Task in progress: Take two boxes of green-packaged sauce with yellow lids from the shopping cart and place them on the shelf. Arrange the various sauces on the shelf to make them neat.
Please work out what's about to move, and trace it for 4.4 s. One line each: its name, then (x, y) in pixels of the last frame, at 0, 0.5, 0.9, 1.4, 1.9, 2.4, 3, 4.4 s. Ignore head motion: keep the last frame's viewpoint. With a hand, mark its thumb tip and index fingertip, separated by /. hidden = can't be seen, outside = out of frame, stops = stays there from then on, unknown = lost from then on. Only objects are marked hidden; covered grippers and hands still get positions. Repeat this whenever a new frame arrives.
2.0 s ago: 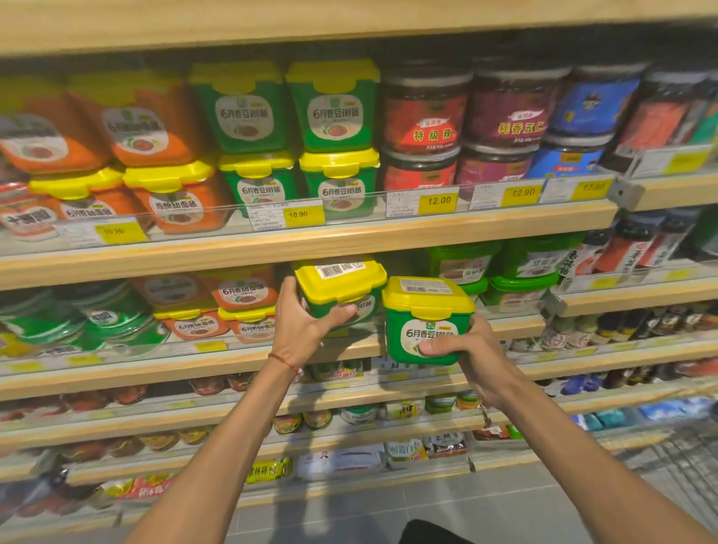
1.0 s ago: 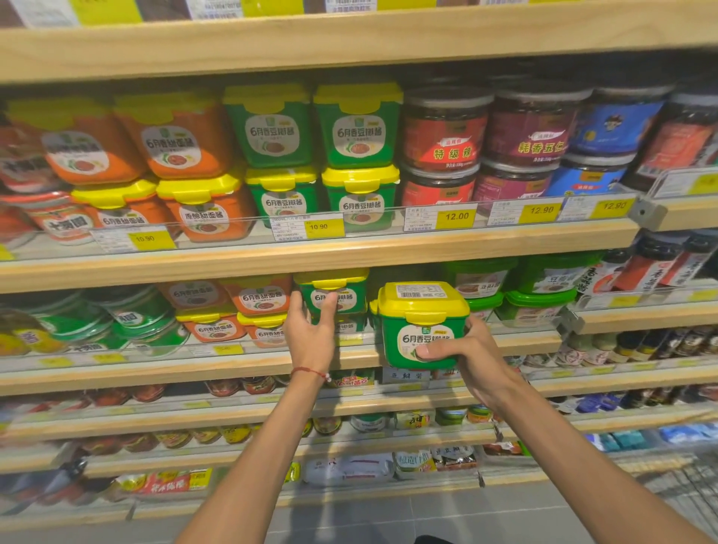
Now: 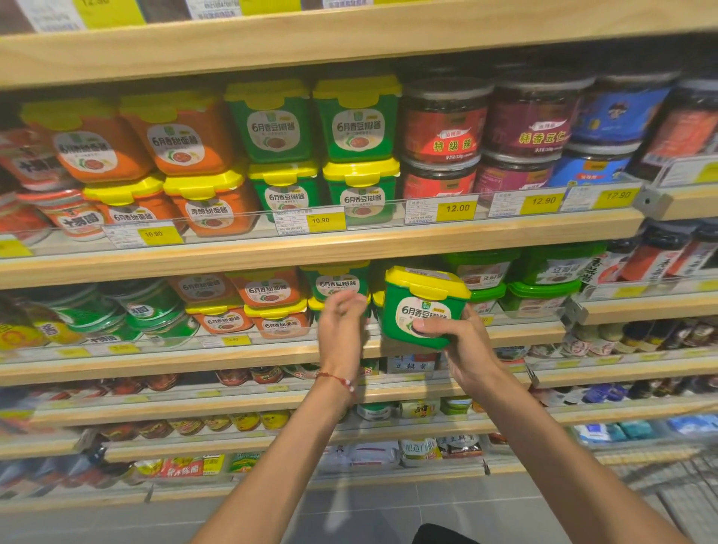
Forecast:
green sauce tub with yellow lid: (423, 307) (423, 293) (418, 289) (411, 286) (407, 280) stops
left hand: (364, 299)/(356, 291) (408, 313)/(401, 280) (406, 309)/(395, 273) (403, 288)/(367, 277) (399, 283)/(383, 272) (385, 303)/(374, 297) (392, 321)/(373, 295) (394, 281)/(382, 304)
right hand: (412, 334)/(420, 300) (417, 325)/(434, 269) (411, 318)/(441, 277) (439, 295)/(443, 285) (450, 320)/(447, 282) (440, 316)/(442, 290) (426, 318)/(434, 285) (426, 307)/(431, 292)

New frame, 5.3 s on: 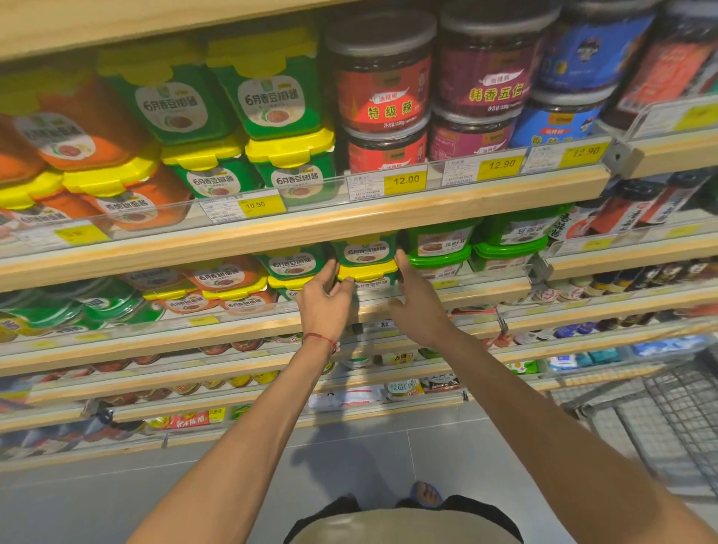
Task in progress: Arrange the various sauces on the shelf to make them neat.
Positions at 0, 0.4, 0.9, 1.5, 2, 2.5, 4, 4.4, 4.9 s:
left hand: (348, 280)/(330, 261) (312, 292)/(318, 284) (274, 287)/(278, 286) (278, 291)/(277, 274) (273, 286)/(268, 289) (271, 265)/(262, 296) (348, 276)/(336, 264) (352, 282)/(342, 269) (354, 286)/(339, 259)
right hand: (392, 304)/(400, 249) (358, 310)/(361, 279) (304, 288)/(332, 257) (309, 300)/(336, 263) (315, 275)/(334, 254) (331, 292)/(329, 281) (384, 289)/(404, 248) (391, 294)/(386, 266) (392, 292)/(388, 258)

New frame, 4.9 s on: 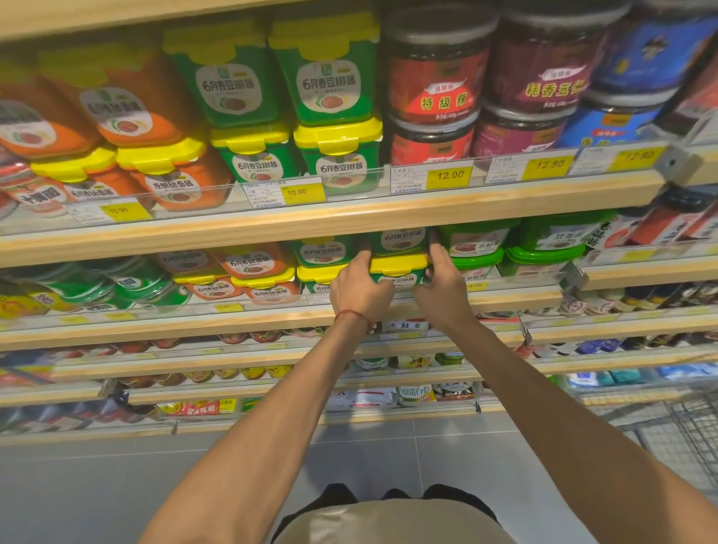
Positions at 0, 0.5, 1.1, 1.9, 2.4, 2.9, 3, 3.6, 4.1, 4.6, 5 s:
left hand: (384, 282)/(369, 254) (381, 284)/(366, 255) (370, 286)/(358, 256) (387, 305)/(365, 260) (372, 311)/(363, 268) (246, 292)/(235, 281) (238, 289)/(238, 279) (234, 271)/(237, 291) (240, 266)/(240, 279) (240, 283)/(244, 281) (178, 301)/(173, 284)
right hand: (421, 291)/(419, 256) (424, 300)/(434, 246) (414, 295)/(432, 248) (420, 303)/(434, 252) (408, 313)/(423, 268) (288, 314)/(297, 284) (271, 300)/(288, 273) (260, 281)/(274, 263) (269, 269)/(289, 270) (263, 284)/(280, 263) (214, 316)/(224, 281)

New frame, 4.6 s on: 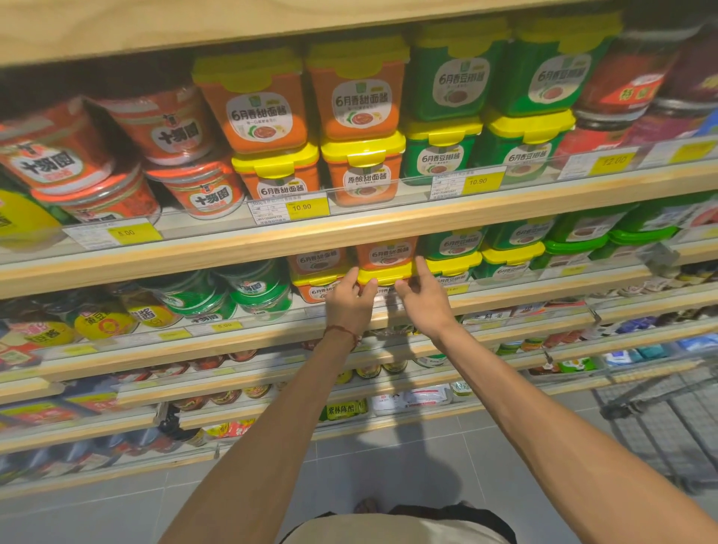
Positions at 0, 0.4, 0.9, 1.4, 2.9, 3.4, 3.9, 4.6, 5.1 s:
left hand: (375, 280)/(363, 280) (314, 302)/(298, 287) (308, 308)/(308, 291) (297, 321)/(305, 281) (301, 274)/(292, 302) (306, 299)/(297, 283) (414, 306)/(390, 289) (651, 190)/(621, 171) (698, 122)/(657, 95)
right hand: (396, 279)/(404, 258) (359, 314)/(357, 279) (333, 309)/(336, 285) (334, 318)/(354, 264) (339, 268)/(351, 279) (350, 298)/(352, 276) (462, 306)/(470, 286) outside outside

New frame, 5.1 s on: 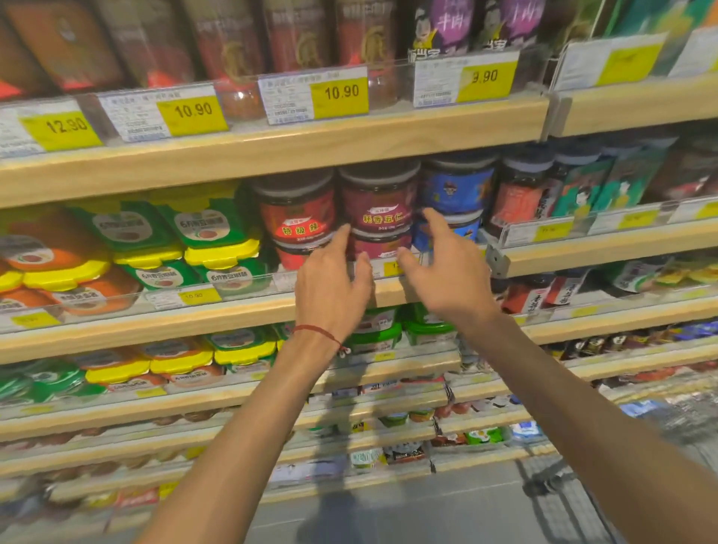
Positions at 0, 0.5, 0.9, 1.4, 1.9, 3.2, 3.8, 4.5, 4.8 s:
left hand: (364, 251)/(345, 222) (351, 260)/(359, 240) (355, 263)/(361, 237) (365, 262)/(361, 227) (363, 250)/(361, 234) (288, 259)/(279, 237) (282, 264)/(287, 246) (281, 267)/(286, 241) (254, 270)/(256, 246)
right hand: (401, 246)/(426, 205) (396, 252)/(419, 213) (402, 253)/(417, 211) (412, 256)/(415, 212) (413, 253)/(406, 232) (322, 260)/(340, 217) (330, 268)/(326, 248) (341, 272)/(334, 229) (325, 282)/(314, 249)

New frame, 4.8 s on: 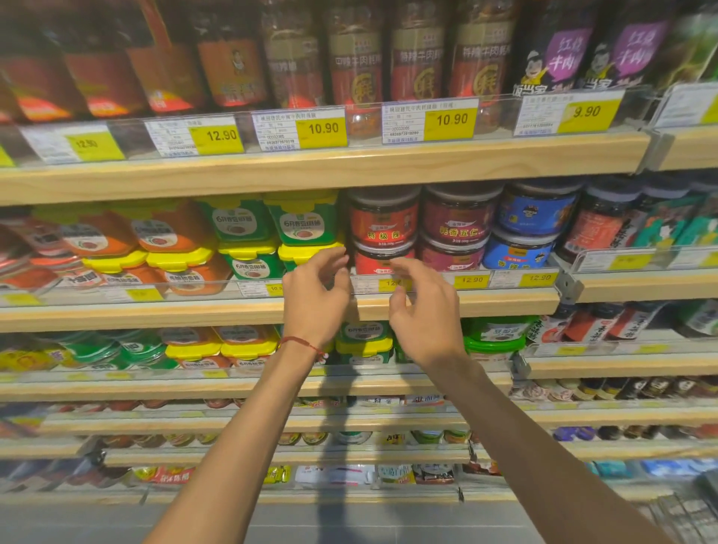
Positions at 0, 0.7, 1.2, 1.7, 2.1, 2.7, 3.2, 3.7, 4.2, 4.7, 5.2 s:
green sauce tub with yellow lid: (303, 259) (312, 267) (308, 265) (301, 263) (284, 259) stops
left hand: (340, 270)/(343, 249) (288, 252)/(275, 233) (294, 249)/(279, 234) (293, 246)/(284, 247) (228, 265)/(220, 242) (226, 264)/(214, 245) (226, 272)/(216, 239) (219, 287)/(212, 242) (218, 288)/(211, 243) (215, 277)/(212, 245) (213, 237)/(216, 248)
right hand: (402, 287)/(394, 257) (317, 254)/(338, 237) (320, 251)/(332, 242) (323, 249)/(343, 230) (304, 264)/(304, 243) (253, 266)/(277, 238) (254, 270)/(278, 238) (264, 285)/(281, 235) (266, 291)/(280, 237) (257, 293)/(276, 237) (254, 247)/(280, 232)

